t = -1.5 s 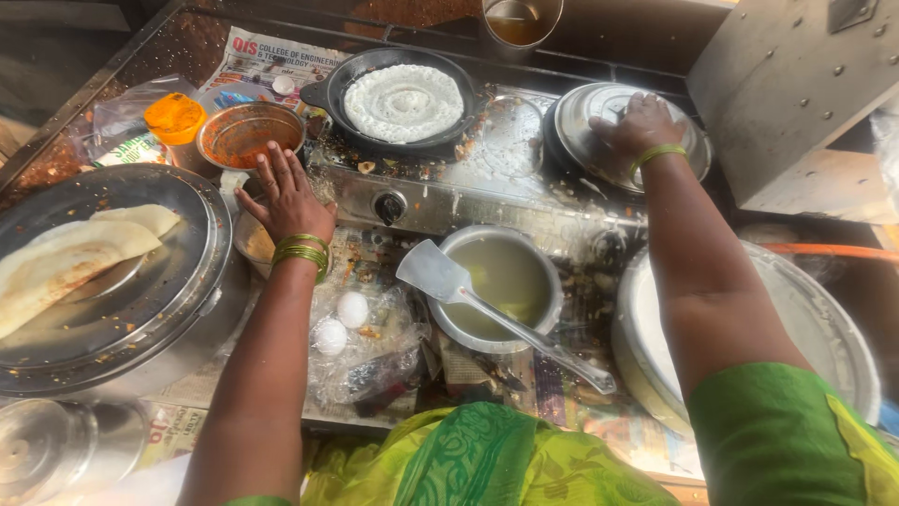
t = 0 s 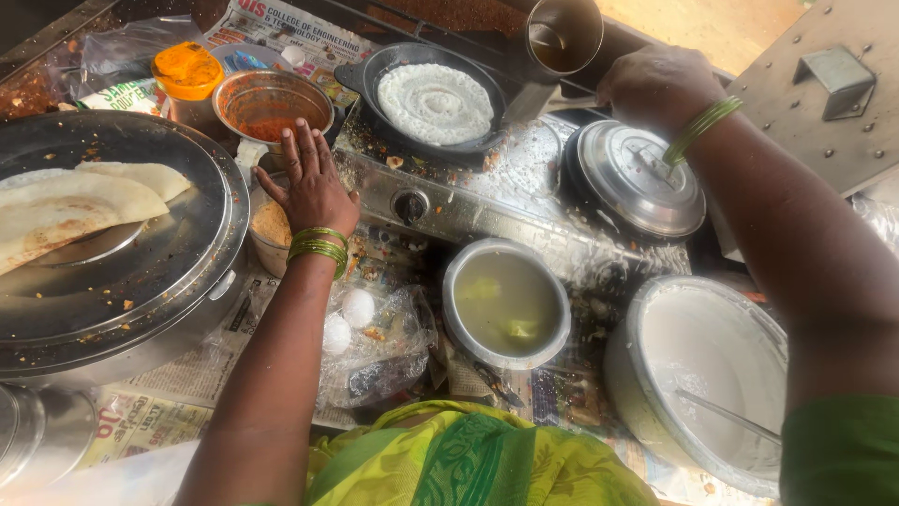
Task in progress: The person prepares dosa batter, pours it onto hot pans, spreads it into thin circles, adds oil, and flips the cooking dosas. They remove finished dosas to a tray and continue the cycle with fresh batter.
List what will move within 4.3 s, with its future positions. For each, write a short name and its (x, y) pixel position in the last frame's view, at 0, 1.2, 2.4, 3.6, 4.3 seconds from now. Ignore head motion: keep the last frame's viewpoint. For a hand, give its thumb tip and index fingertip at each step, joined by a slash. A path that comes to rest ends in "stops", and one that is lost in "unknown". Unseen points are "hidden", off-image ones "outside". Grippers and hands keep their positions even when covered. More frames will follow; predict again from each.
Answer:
metal spatula: (577, 101) (551, 129) (544, 125) (560, 138) (581, 110)
left hand: (355, 192)/(313, 129) (352, 191)/(312, 127) (443, 130)/(426, 109) (450, 110)/(457, 119) (337, 168)/(315, 170)
right hand: (619, 107)/(597, 98) (614, 131)/(596, 123) (602, 139)/(586, 138) (626, 131)/(619, 144) (655, 141)/(631, 132)

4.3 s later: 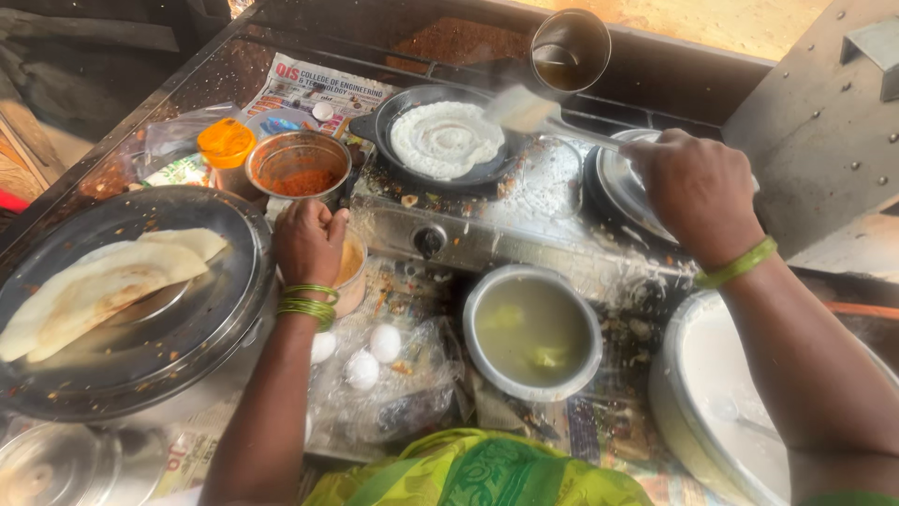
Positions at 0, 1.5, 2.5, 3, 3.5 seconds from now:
metal spatula: (579, 132) (529, 346) (592, 136) (555, 163) (529, 174)
left hand: (346, 213)/(326, 217) (361, 239)/(337, 201) (441, 153)/(440, 138) (463, 164)/(465, 146) (408, 114)/(418, 109)
right hand: (651, 158)/(626, 151) (582, 362)/(581, 348) (629, 135)/(625, 153) (606, 184)/(589, 174) (572, 200)/(560, 193)

